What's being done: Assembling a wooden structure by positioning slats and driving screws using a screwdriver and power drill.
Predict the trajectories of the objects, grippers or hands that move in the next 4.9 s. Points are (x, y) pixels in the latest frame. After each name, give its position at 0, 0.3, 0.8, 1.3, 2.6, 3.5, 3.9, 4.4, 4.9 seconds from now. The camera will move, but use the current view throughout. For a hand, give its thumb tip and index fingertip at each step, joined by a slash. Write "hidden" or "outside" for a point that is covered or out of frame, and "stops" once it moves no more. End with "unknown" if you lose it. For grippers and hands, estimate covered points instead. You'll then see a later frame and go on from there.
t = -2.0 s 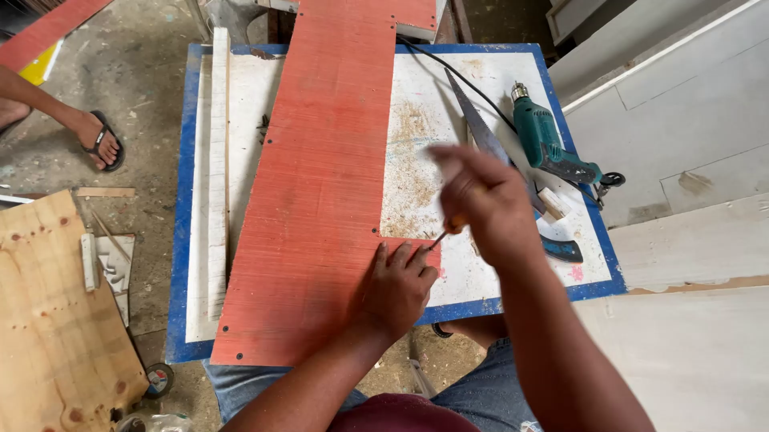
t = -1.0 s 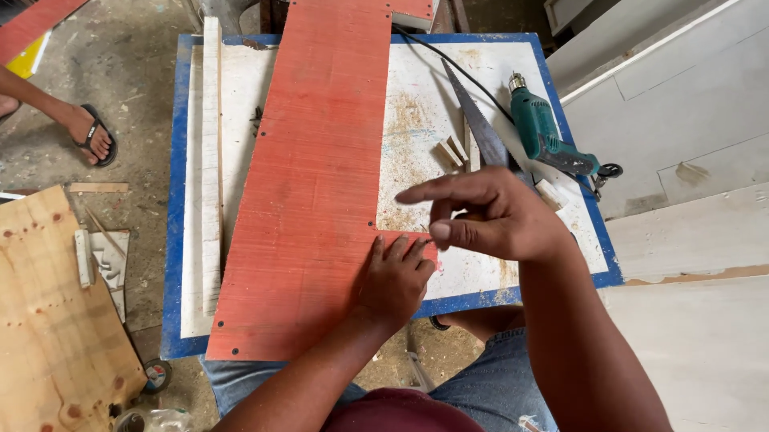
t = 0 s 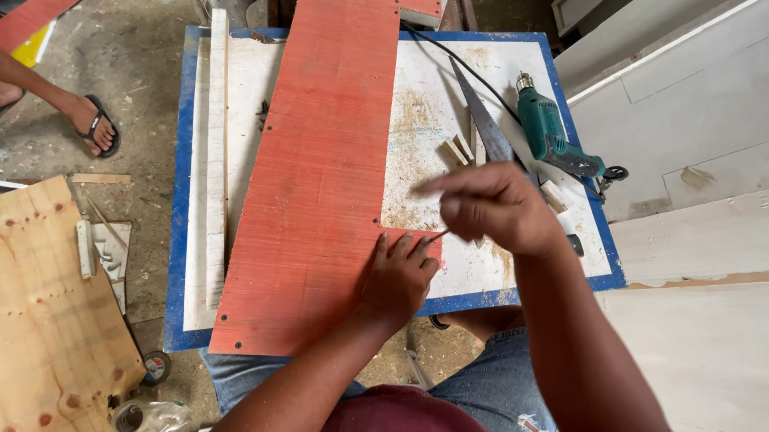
right hand: (450, 208)/(422, 192) (453, 201)/(435, 162) (438, 234)/(407, 209) (438, 231)/(407, 222) (437, 245)/(399, 228) (428, 227)/(399, 216) (409, 265)/(371, 238) (430, 261)/(394, 243) (424, 237)/(408, 244)

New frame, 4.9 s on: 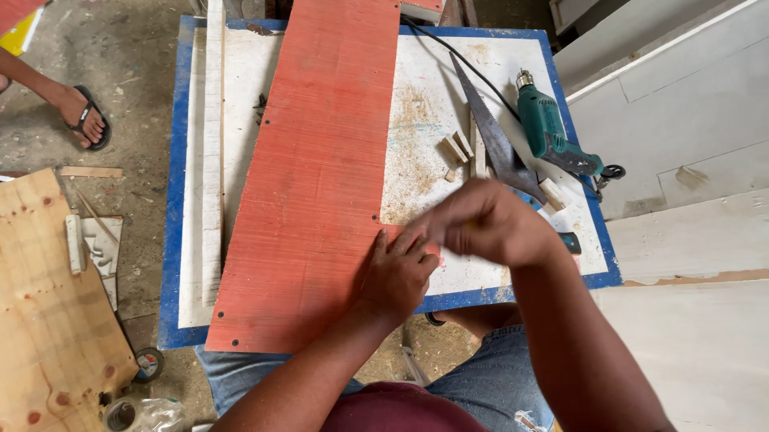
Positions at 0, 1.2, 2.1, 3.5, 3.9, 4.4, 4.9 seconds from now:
orange-handled screwdriver: (463, 228) (468, 209) hidden hidden hidden hidden hidden
left hand: (426, 272)/(428, 262) (428, 272)/(430, 262) (472, 221)/(462, 223) (468, 201)/(460, 211) (480, 195)/(470, 210) (480, 205)/(474, 212) (507, 198)/(479, 219)
right hand: (425, 235)/(409, 242) (489, 156)/(463, 123) (487, 159)/(468, 131) (445, 144)/(422, 125) (497, 122)/(482, 95) (494, 133)/(471, 113) (464, 164)/(439, 150)

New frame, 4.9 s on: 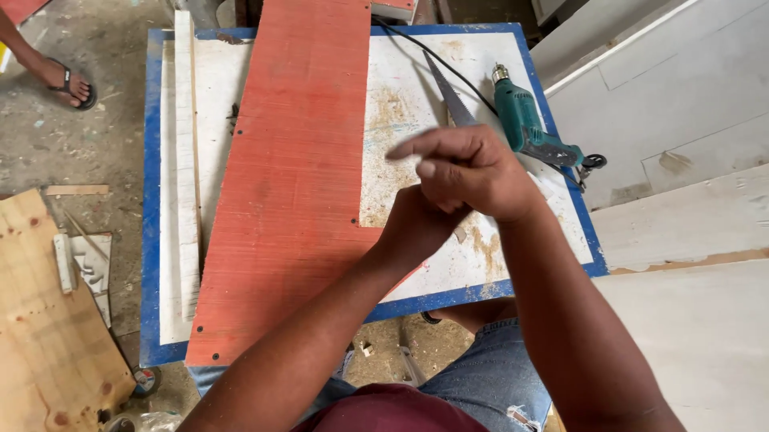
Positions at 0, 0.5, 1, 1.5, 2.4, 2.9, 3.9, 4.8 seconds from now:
red plywood panel with white slat frame: (300, 162) (300, 162) (300, 162) (300, 162) (301, 161) (300, 129) (313, 106) (232, 153)
orange-handled screwdriver: hidden hidden (423, 218) (456, 214) (510, 206) (460, 243) (452, 235) (452, 235)
left hand: (478, 198)/(453, 221) (480, 198)/(472, 213) (469, 192)/(468, 217) (460, 223)/(455, 205) (349, 351)/(335, 281) (293, 351)/(316, 303) (359, 345)/(334, 306) (171, 326)/(74, 258)
right hand: (425, 168)/(399, 156) (426, 201)/(397, 193) (453, 147)/(443, 127) (412, 187)/(388, 171) (507, 216)/(514, 209) (458, 259)/(464, 239) (318, 175)/(306, 128) (214, 283)/(193, 216)

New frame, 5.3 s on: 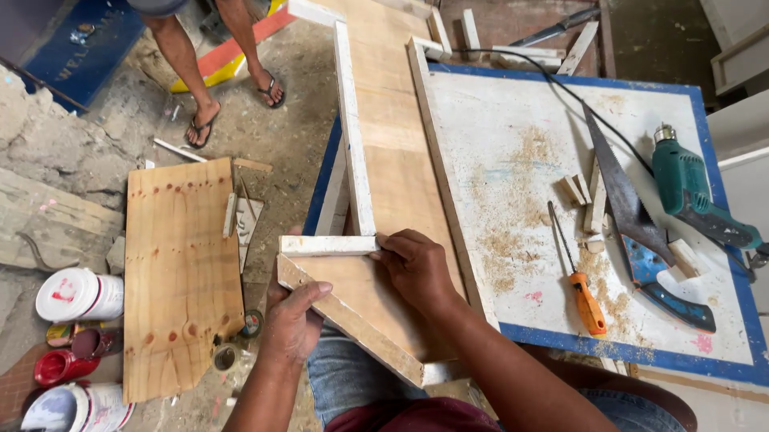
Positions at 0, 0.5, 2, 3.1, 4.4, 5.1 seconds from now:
red plywood panel with white slat frame: (396, 174) (404, 172) (482, 182) (474, 174) (475, 174) (486, 181)
left hand: (325, 285)/(298, 232) (323, 298)/(303, 240) (421, 261)/(423, 242) (412, 256)/(415, 244) (351, 240)/(361, 211) (376, 252)/(355, 235)
right hand: (372, 253)/(375, 238) (474, 248)/(506, 207) (541, 268)/(545, 249) (434, 254)/(435, 230) (441, 255)/(431, 233) (416, 260)/(434, 230)

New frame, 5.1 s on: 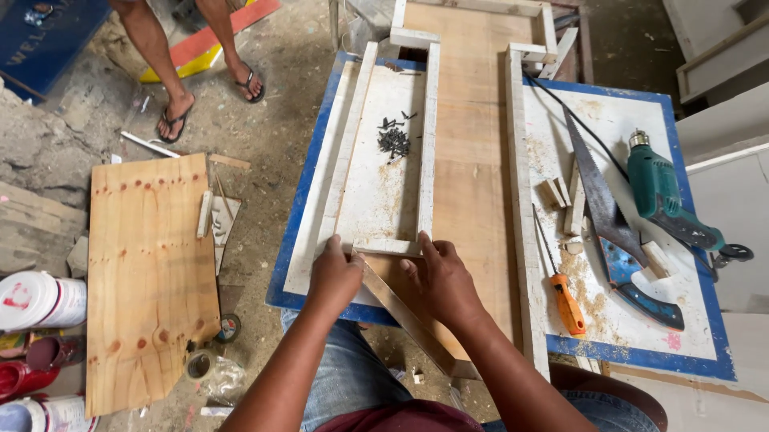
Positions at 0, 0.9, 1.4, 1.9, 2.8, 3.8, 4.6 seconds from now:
red plywood panel with white slat frame: (475, 186) (504, 167) (535, 153) (600, 154) (542, 143) (614, 138) (610, 135)
left hand: (362, 257)/(340, 239) (405, 207)/(416, 202) (476, 200)/(466, 205) (589, 186)/(620, 181) (489, 196)/(496, 189) (661, 190)/(709, 193) (674, 203)/(694, 190)
right hand: (403, 265)/(421, 234) (472, 259)/(490, 214) (521, 266)/(524, 213) (672, 268)/(586, 208) (516, 264)/(523, 212) (682, 244)/(617, 211) (668, 241)/(600, 217)

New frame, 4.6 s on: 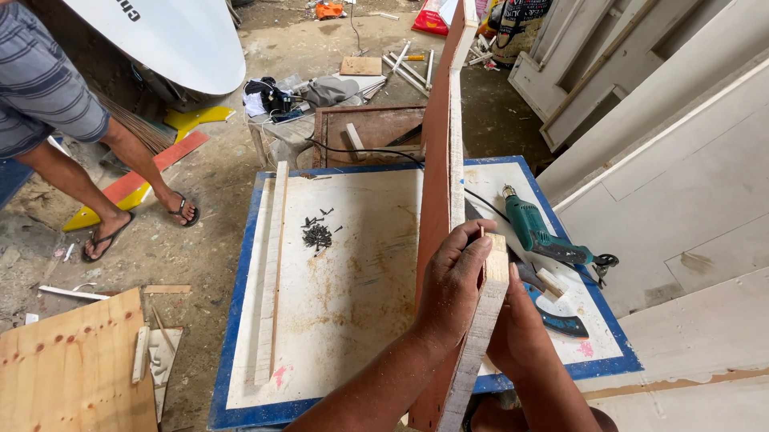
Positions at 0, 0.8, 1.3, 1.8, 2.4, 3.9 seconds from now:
red plywood panel with white slat frame: (442, 204) (451, 204) (449, 202) (433, 197) (404, 208) (486, 230)
left hand: (483, 242)/(497, 230) (512, 260)/(515, 228) (512, 265)/(516, 230) (427, 257)/(443, 221) (385, 288)/(365, 217) (453, 374)/(430, 339)
right hand: (510, 267)/(466, 261) (532, 269)/(487, 259) (534, 271)/(490, 256) (460, 283)/(427, 257) (406, 282)/(396, 272) (572, 320)/(585, 301)

